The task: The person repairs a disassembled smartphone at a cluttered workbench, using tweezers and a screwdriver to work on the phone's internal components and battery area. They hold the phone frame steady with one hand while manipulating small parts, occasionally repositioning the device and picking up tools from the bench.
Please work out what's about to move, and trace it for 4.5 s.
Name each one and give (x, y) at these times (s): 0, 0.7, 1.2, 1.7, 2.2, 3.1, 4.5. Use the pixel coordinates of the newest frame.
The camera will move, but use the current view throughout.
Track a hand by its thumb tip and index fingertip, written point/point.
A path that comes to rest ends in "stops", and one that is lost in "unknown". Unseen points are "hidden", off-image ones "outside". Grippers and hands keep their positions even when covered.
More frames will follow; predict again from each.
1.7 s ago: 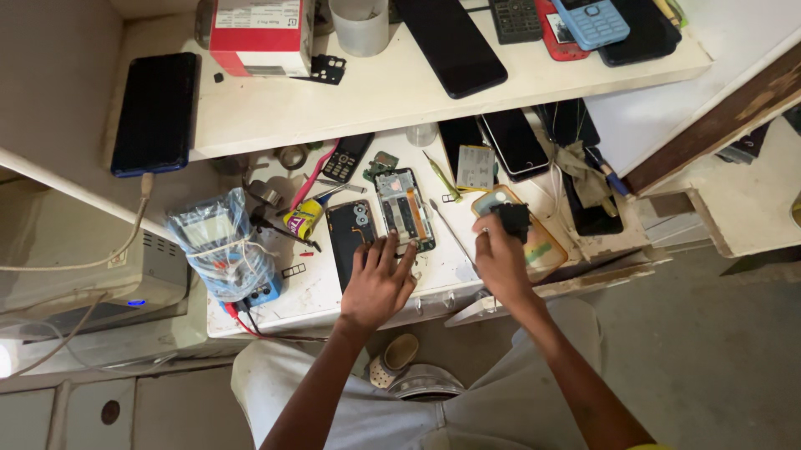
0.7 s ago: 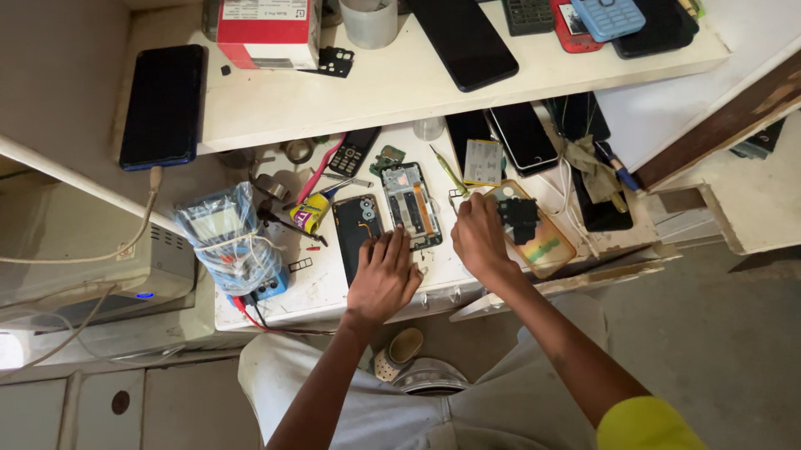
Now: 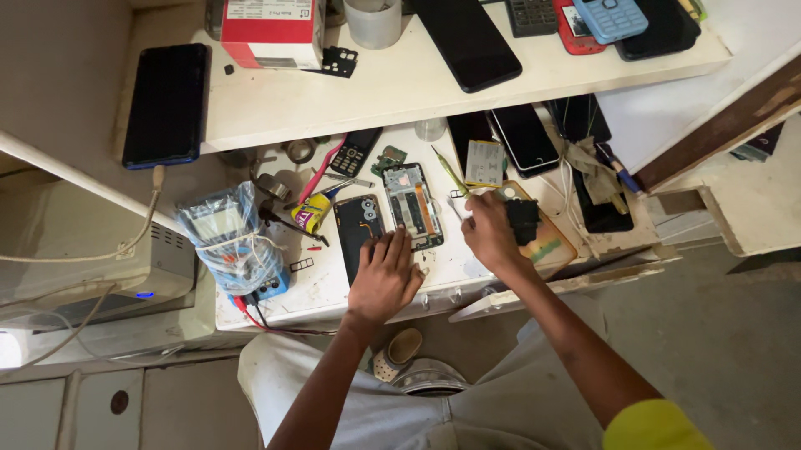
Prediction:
metal tweezers: hidden (486, 241) (490, 243) (477, 223) (472, 220) (482, 233) (470, 227)
silver screwdriver: (467, 226) (467, 226) (467, 226) (467, 226) (464, 218) (446, 251) (446, 251)
left hand: (417, 267)/(404, 235) (417, 277)/(409, 254) (416, 275)/(406, 250) (413, 270)/(401, 238) stops
right hand: (468, 218)/(466, 205) (491, 212)/(496, 196) (496, 246)/(505, 250) (480, 241)/(482, 237) (473, 241)/(483, 233) (484, 232)/(470, 234) (482, 224)/(478, 225)

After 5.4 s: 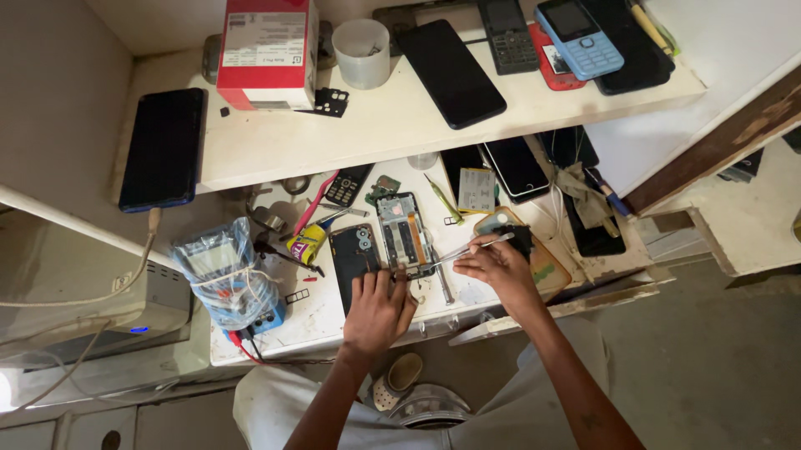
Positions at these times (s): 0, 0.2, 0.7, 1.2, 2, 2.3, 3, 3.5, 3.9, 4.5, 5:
metal tweezers: (468, 251) (468, 249) (471, 252) (461, 244) (467, 255) (467, 256) (467, 253) (469, 256) (468, 272) stops
right hand: (476, 248)/(469, 248) (475, 246)/(469, 248) (477, 249)/(474, 253) (468, 242)/(468, 239) (477, 252)/(474, 254) (478, 252)/(475, 255) (473, 248)/(470, 251) (477, 254)/(478, 255) (485, 274)/(484, 275) (481, 273)/(481, 272) (476, 269)/(477, 268)

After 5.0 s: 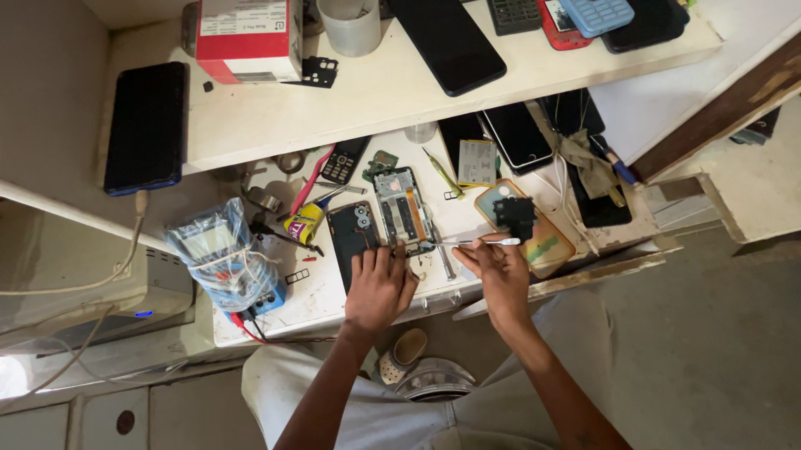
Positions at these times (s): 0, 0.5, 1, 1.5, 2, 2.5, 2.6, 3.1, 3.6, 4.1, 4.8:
metal tweezers: (473, 243) (474, 239) (473, 240) (467, 228) (473, 244) (462, 258) (463, 256) (461, 261) (460, 264) (452, 271) (454, 272)
right hand: (478, 244)/(479, 243) (481, 237)/(481, 237) (480, 239)/(478, 240) (478, 227)/(480, 228) (483, 246)/(480, 245) (459, 255)/(456, 258) (465, 257)/(461, 257) (461, 260)/(456, 263) (456, 263)/(450, 263) (456, 280)/(454, 285) (458, 281)/(466, 285)

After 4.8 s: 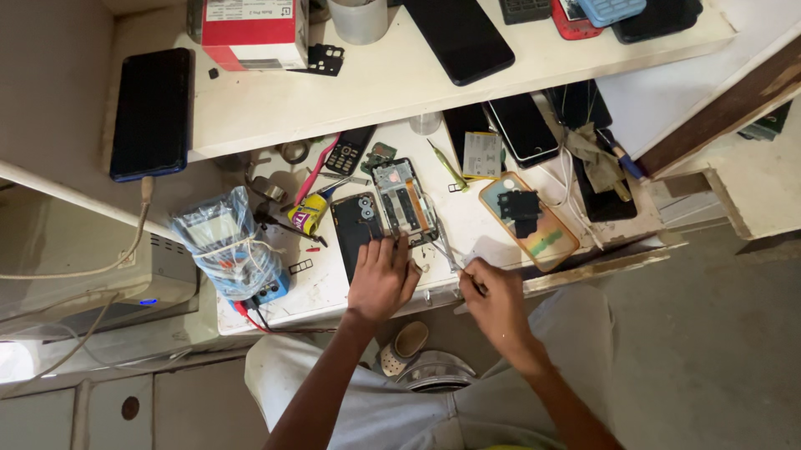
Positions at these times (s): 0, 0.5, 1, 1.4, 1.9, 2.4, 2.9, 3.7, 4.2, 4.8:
metal tweezers: (457, 265) (456, 262) (456, 261) (456, 266) (451, 271) (447, 270) (442, 276) (444, 281) (472, 247) (474, 247)
left hand: (414, 265)/(401, 234) (414, 266)/(402, 236) (414, 267)/(402, 236) (414, 267)/(403, 236) (413, 265)/(402, 235) (413, 265)/(402, 236) (414, 265)/(402, 235) (408, 259)/(404, 235) (415, 268)/(421, 234) (417, 266)/(420, 233)
right hand: (460, 274)/(469, 278) (463, 276)/(478, 284) (463, 274)/(475, 278) (461, 278)/(474, 284) (460, 283)/(471, 288) (451, 283)/(463, 287) (444, 295)/(457, 300) (449, 296)/(464, 301) (475, 277)/(474, 259) (482, 277)/(481, 256)

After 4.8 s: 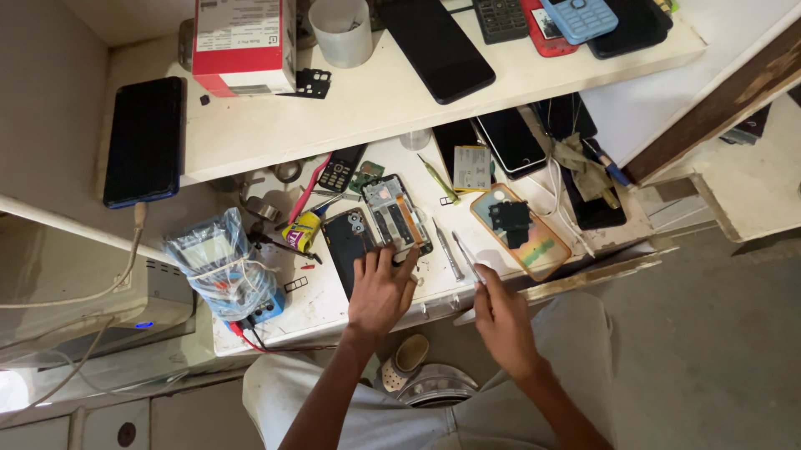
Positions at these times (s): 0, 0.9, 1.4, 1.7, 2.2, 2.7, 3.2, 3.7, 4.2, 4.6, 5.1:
metal tweezers: (468, 259) (451, 234) (449, 229) stops
right hand: (477, 288)/(475, 267) (462, 263)/(458, 242) (462, 256)/(464, 252) (464, 256)/(464, 252) (465, 256)/(463, 247) (463, 254)/(463, 242) (460, 255)/(461, 243) (461, 256)/(461, 243) (463, 251)/(468, 234) (442, 272)/(448, 259) (444, 274)/(446, 259)

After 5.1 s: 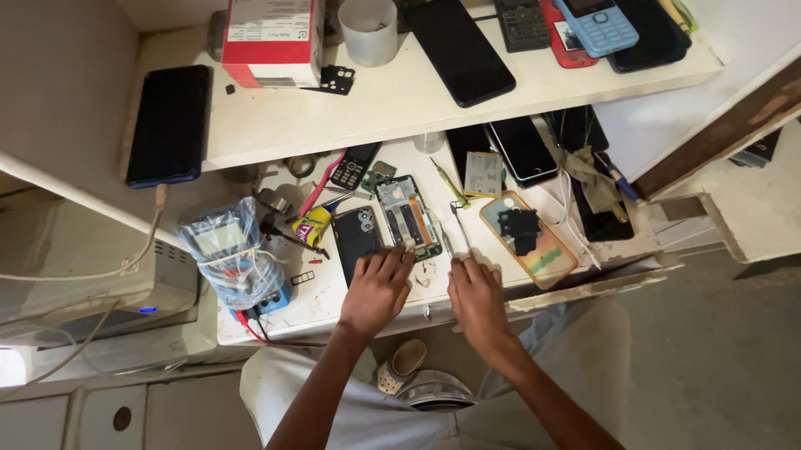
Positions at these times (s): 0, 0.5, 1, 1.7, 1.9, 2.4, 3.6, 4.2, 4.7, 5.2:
silver screwdriver: (447, 241) (448, 242) (447, 242) (447, 242) (444, 244) (441, 240) (431, 225) stops
opened smartphone frame: (408, 219) (407, 218) (408, 219) (407, 219) (407, 218) (407, 220) (406, 221) (407, 232) (410, 237) (409, 226)
left hand: (406, 284)/(410, 253) (408, 283)/(411, 252) (408, 283)/(410, 252) (407, 284)/(410, 253) (407, 283)/(408, 254) (406, 281)/(409, 253) (405, 274)/(401, 250) (414, 282)/(402, 266) (416, 288)/(408, 270) (411, 277)/(408, 259)
right hand: (448, 278)/(451, 263) (451, 278)/(453, 262) (450, 278)/(452, 264) (449, 279)/(451, 264) (450, 279)/(449, 265) (448, 271)/(451, 256) (440, 254)/(443, 242) (447, 244)/(447, 242) (451, 254)/(449, 246) (444, 239)/(448, 234)

